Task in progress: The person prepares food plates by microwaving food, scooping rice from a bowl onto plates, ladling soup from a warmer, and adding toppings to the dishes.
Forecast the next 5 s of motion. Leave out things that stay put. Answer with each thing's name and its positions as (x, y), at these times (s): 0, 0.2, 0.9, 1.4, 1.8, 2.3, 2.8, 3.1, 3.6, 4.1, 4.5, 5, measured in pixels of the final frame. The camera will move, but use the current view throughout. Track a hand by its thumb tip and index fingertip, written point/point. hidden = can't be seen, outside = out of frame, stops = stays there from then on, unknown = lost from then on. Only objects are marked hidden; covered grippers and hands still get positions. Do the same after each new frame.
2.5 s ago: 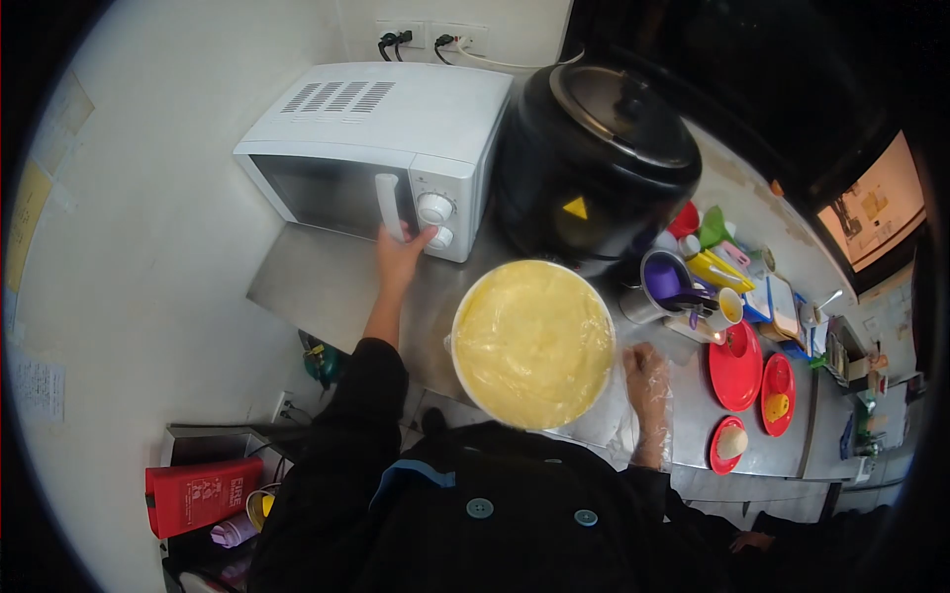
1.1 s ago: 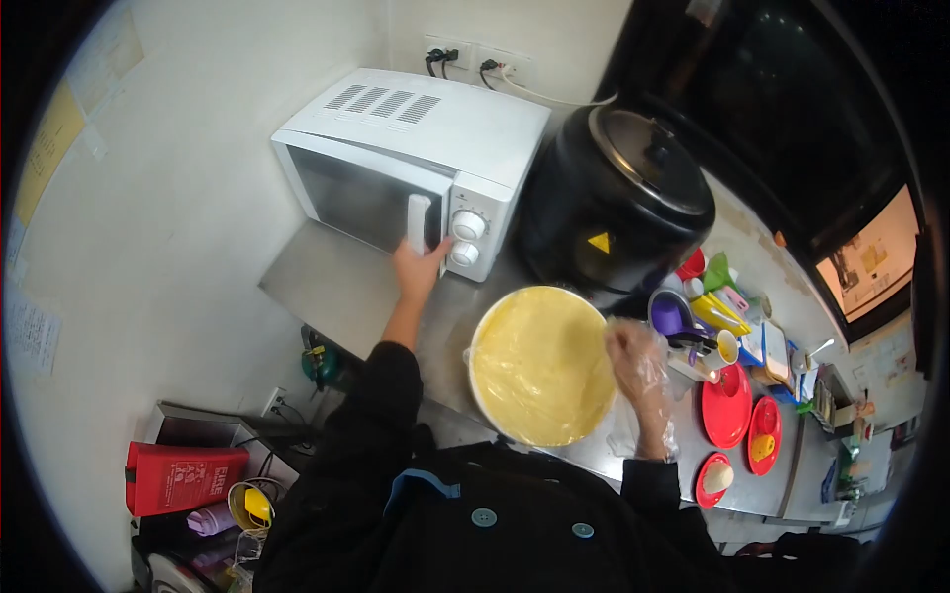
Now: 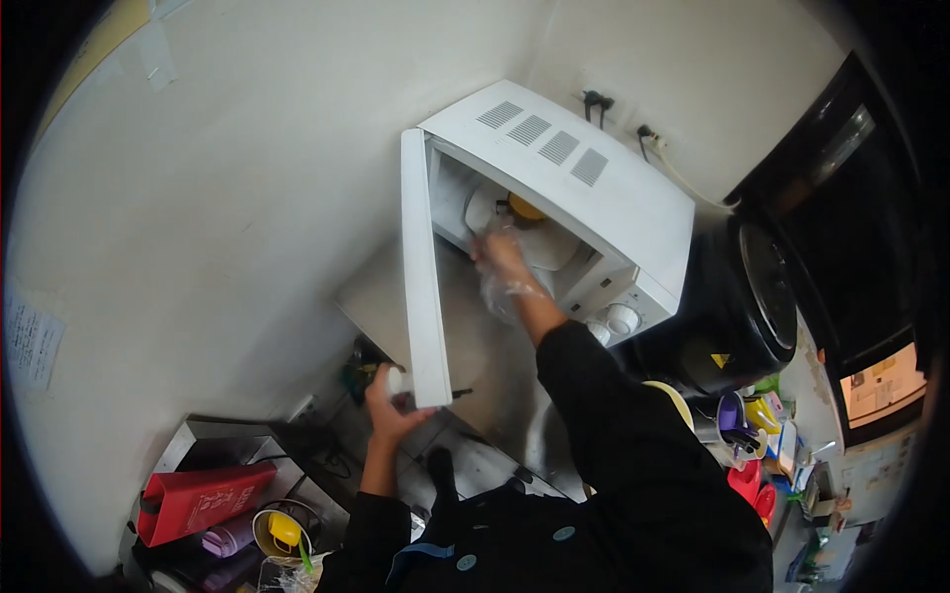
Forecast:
white microwave door: (423, 274) (425, 273) (501, 247) (493, 234) (499, 246) stops
metal measuring cup: (525, 206) (523, 207) (736, 453) (736, 552) (765, 517) (779, 555) (752, 514) (733, 537) outside outside outside hidden
portion of yellow rice: (527, 205) (525, 205) (730, 450) (727, 547) (732, 523) (736, 498) stops
left hand: (434, 405)/(399, 377) (437, 406)/(404, 377) (567, 332)/(554, 332) (589, 311)/(566, 328) (597, 359)/(572, 338) (692, 481)/(688, 462) (725, 540)/(722, 532) (691, 556)/(683, 549) outside outside outside (756, 487)/(757, 484)
right hand: (488, 224)/(493, 214) (479, 208)/(482, 203) (741, 487)/(725, 496) (728, 569)/(718, 573) (756, 527)/(753, 528) (769, 564)/(761, 564) (715, 542)/(720, 535) (684, 570)/(698, 553) outside outside outside outside

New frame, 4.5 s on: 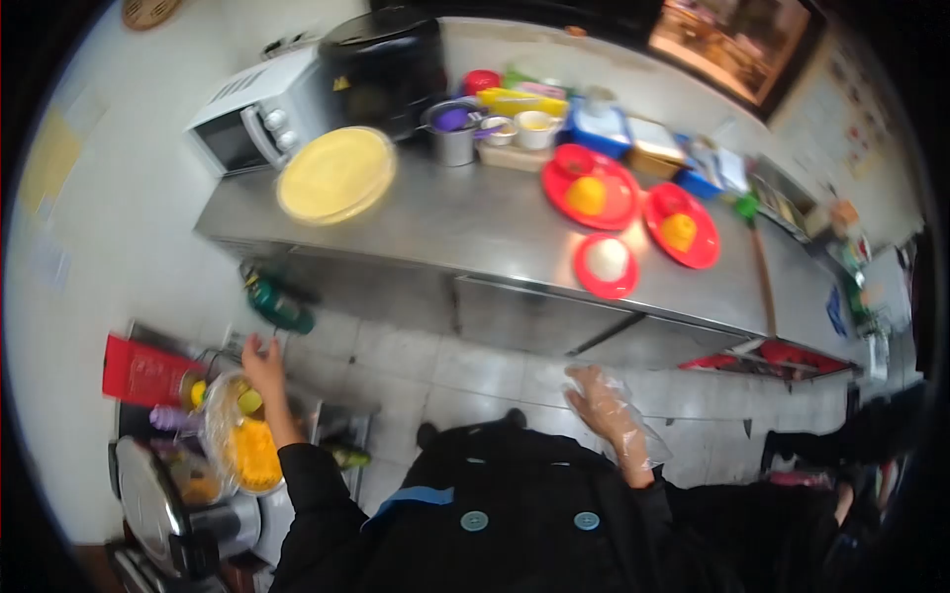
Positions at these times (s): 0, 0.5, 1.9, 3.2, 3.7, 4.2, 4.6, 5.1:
left hand: (273, 338)/(256, 333) (574, 159)/(576, 157) (585, 162)/(580, 161) (657, 319)/(662, 329) (718, 403)/(704, 403) (714, 397)/(707, 398) (677, 418)/(682, 407) (528, 579)/(526, 586)
right hand: (572, 393)/(575, 373) (640, 392)/(648, 381) (625, 413)/(626, 416) (711, 342)/(695, 343) (679, 405)/(670, 403) (665, 399)/(656, 382) (660, 485)/(655, 465) (416, 585)/(422, 586)

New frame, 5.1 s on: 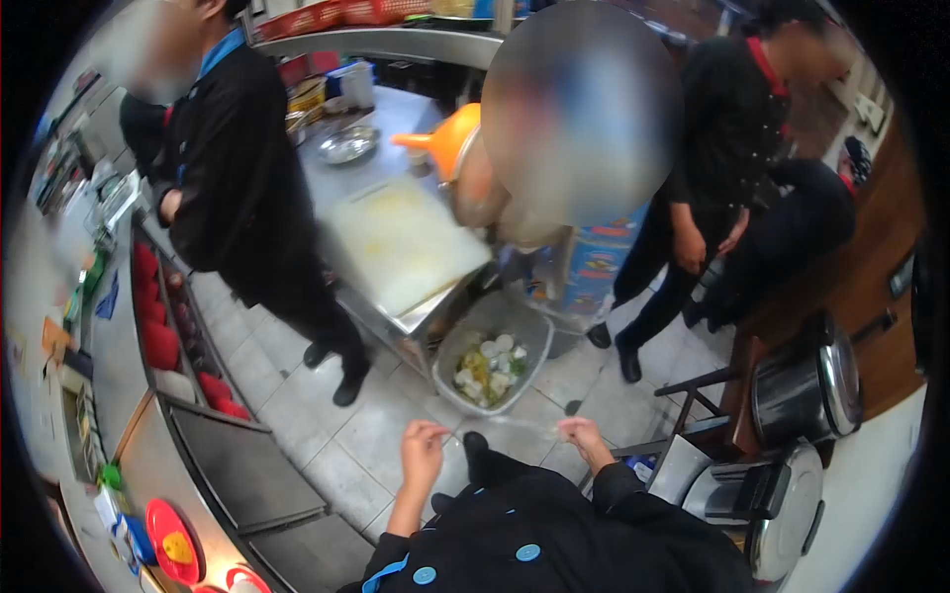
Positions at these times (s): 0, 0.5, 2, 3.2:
clear plastic wrap: hidden hidden (688, 583) outside
left hand: (442, 437)/(448, 433) (492, 404)/(483, 396) (416, 487)/(416, 489) (683, 581)/(684, 564)
right hand: (564, 432)/(559, 427) (614, 355)/(624, 340) outside outside

